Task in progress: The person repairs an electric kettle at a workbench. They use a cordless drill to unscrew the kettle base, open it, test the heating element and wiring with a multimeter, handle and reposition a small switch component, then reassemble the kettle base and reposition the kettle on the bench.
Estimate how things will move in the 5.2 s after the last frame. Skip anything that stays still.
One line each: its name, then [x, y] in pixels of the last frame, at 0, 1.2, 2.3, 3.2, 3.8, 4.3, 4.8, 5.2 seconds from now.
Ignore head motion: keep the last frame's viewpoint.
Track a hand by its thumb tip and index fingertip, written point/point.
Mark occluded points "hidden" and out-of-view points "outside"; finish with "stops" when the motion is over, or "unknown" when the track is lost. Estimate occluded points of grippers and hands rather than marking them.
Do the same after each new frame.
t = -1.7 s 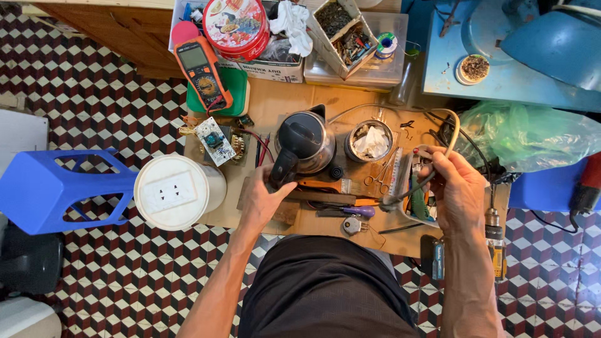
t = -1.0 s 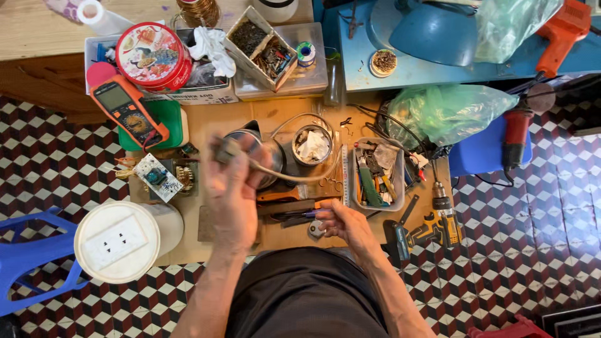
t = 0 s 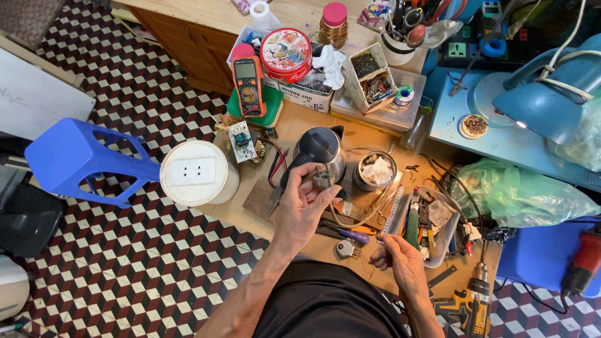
grey power plug with cord: [321, 179] [357, 220] [359, 216] [331, 230] [358, 235] [353, 209] [360, 212] [375, 202]
red multimeter probe: [278, 163] [278, 163] [278, 163] [278, 163] [278, 163] [278, 163] [280, 155] [244, 173]
black multimeter probe: [273, 162] [273, 162] [273, 162] [273, 162] [273, 162] [273, 162] [272, 161] [234, 185]
left hand: [334, 189]/[323, 170] [360, 232]/[359, 219] [355, 228]/[349, 205] [263, 204]/[275, 210] [278, 167]/[269, 156] [284, 167]/[275, 160] [280, 164]/[279, 167] [258, 189]/[260, 184]
right hand: [389, 237]/[377, 240] [353, 235]/[359, 208] [354, 228]/[369, 206] [330, 244]/[336, 221] [355, 242]/[361, 220] [347, 219]/[359, 204] [355, 219]/[360, 207] [369, 209]/[373, 195]

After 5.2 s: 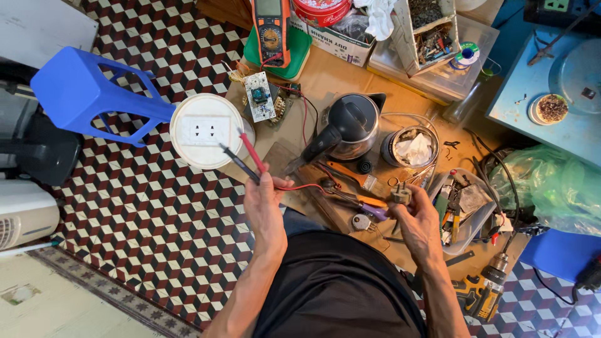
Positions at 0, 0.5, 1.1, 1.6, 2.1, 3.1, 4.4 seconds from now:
grey power plug with cord: [401, 195] [452, 199] [410, 194] [416, 184] [390, 186] [344, 166] [336, 113]
red multimeter probe: [253, 153] [258, 144] [440, 207] [425, 190] [409, 196] [366, 167] [363, 115]
black multimeter probe: [241, 165] [208, 161] [439, 215] [426, 202] [417, 206] [373, 174] [367, 124]
left hand: [268, 175]/[271, 166] [331, 264]/[352, 216] [407, 249]/[415, 224] [412, 197]/[412, 180] [388, 195]/[383, 187] [349, 166]/[332, 159] [276, 45]/[268, 36]
right hand: [393, 204]/[399, 186] [442, 210]/[463, 178] [420, 198]/[418, 179] [410, 200]/[421, 173] [401, 198]/[398, 180] [358, 170]/[350, 162] [349, 112]/[343, 106]

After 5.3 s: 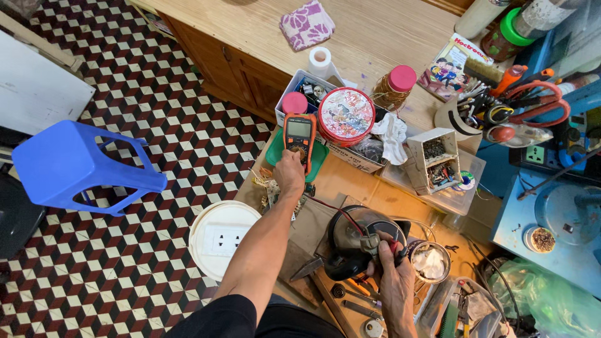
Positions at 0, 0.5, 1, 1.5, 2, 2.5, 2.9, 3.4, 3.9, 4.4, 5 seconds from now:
grey power plug with cord: [370, 243] [370, 241] [371, 240] [371, 240] [371, 239] [375, 250] [372, 250] [377, 281] [375, 270] [362, 266] [358, 256]
red multimeter probe: [397, 248] [397, 244] [398, 244] [398, 243] [398, 242] [397, 261] [407, 276] [404, 285] [422, 296] [401, 277] [393, 273]
black multimeter probe: [402, 255] [402, 251] [403, 251] [404, 251] [403, 251] [404, 271] [414, 290] [404, 276] [396, 321] [363, 301] [359, 294]
left hand: [300, 148]/[294, 155] [292, 146]/[301, 155] [292, 149]/[308, 152] [294, 147]/[298, 154] [295, 147]/[296, 153] [365, 249]/[364, 239] [368, 248]/[372, 237] [407, 301]/[401, 286] [403, 287]/[397, 273] [390, 282]/[389, 268] [383, 272]/[380, 262]
right hand: [385, 243]/[373, 236] [385, 240]/[377, 234] [386, 240]/[378, 233] [387, 238]/[378, 232] [386, 239]/[378, 232] [388, 257]/[375, 250] [396, 276]/[386, 260] [395, 290]/[404, 272] [432, 301]/[407, 293] [407, 290]/[402, 271] [395, 281]/[390, 271]

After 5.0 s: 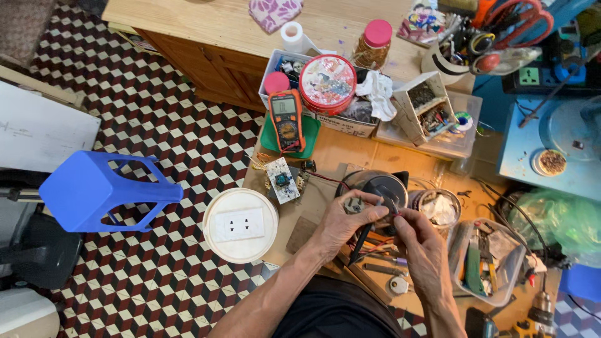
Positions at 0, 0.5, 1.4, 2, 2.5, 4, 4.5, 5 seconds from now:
grey power plug with cord: [354, 205] [366, 216] [353, 237] [366, 236] [372, 235] hidden hidden hidden
red multimeter probe: [395, 216] [416, 235] [381, 242] [405, 260] [409, 253] hidden hidden hidden
black multimeter probe: [362, 238] [408, 238] [374, 231] [389, 247] [394, 244] [382, 236] [383, 237] [375, 247]
left hand: [380, 213]/[377, 206] [364, 204]/[375, 191] [344, 228]/[362, 221] [374, 239]/[379, 229] [380, 232]/[387, 230] [370, 223]/[374, 219] [370, 224]/[376, 217] [359, 233]/[367, 227]
right hand: [397, 222]/[393, 216] [405, 237]/[403, 224] [365, 234]/[366, 236] [393, 259]/[392, 255] [398, 253]/[398, 249] [386, 227]/[384, 217] [387, 226]/[390, 222] [375, 232]/[377, 231]

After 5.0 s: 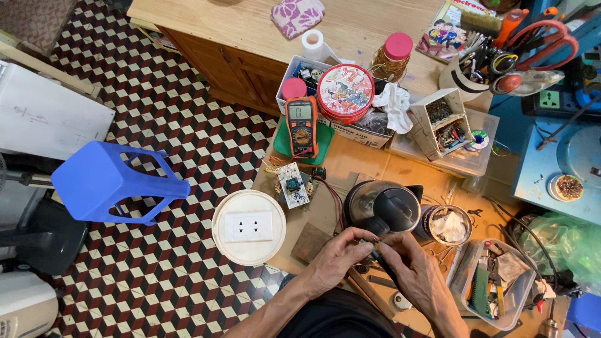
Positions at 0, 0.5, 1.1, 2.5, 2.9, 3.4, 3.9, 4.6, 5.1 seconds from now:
steel electric kettle with black lid and handle: [385, 208] [385, 208] [385, 208] [385, 208] [385, 208] [385, 208] [396, 197] [356, 167] [363, 164]
grey power plug with cord: hidden [344, 266] hidden hidden hidden [330, 244] [311, 237] [316, 255] [353, 242]
red multimeter probe: hidden [371, 274] [368, 267] hidden [385, 283] [373, 261] [391, 244] [350, 201] [398, 264]
black multimeter probe: [383, 262] [366, 288] [365, 273] hidden [386, 292] [374, 267] [392, 252] [347, 205] [403, 267]
left hand: [368, 246]/[375, 240] [347, 265]/[352, 259] [353, 254]/[356, 251] [344, 259]/[349, 257] [353, 231]/[354, 232] [341, 248]/[347, 241] [330, 236]/[324, 235] [331, 262]/[326, 250] [357, 246]/[364, 233]
right hand: [384, 247]/[386, 245] [377, 249]/[371, 264] [370, 233]/[371, 253] [367, 252]/[364, 271] [381, 297]/[377, 287] [358, 258]/[361, 266] [373, 244]/[383, 242] [339, 204]/[353, 200] [398, 270]/[394, 262]

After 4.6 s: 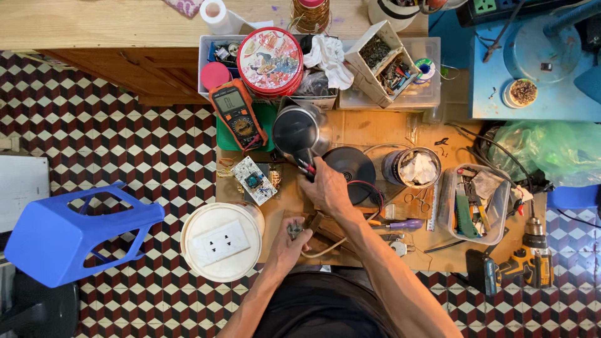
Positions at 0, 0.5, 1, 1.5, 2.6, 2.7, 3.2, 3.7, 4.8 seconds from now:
grey power plug with cord: [295, 230] [320, 209] [347, 224] [359, 234] [336, 222] [330, 217] [318, 216] [314, 228] [314, 228]
red multimeter probe: [308, 168] [367, 214] [374, 218] [382, 223] [363, 232] [358, 226] [347, 223] [338, 230] [339, 233]
black multimeter probe: [306, 173] [373, 215] [367, 220] [373, 225] [385, 230] [403, 226] [395, 219] [359, 194] [355, 199]
left hand: [310, 231]/[303, 222] [323, 212]/[328, 196] [349, 228]/[353, 214] [367, 237]/[362, 222] [347, 229]/[343, 219] [340, 220]/[338, 214] [326, 220]/[321, 214] [322, 231]/[315, 225] [322, 231]/[316, 225]
right hand: [297, 175]/[311, 165] [367, 220]/[364, 213] [371, 225]/[363, 225] [384, 232]/[375, 233] [382, 225]/[378, 217] [399, 223]/[392, 214] [408, 225]/[396, 205] [356, 197]/[358, 188] [349, 198]/[353, 193]

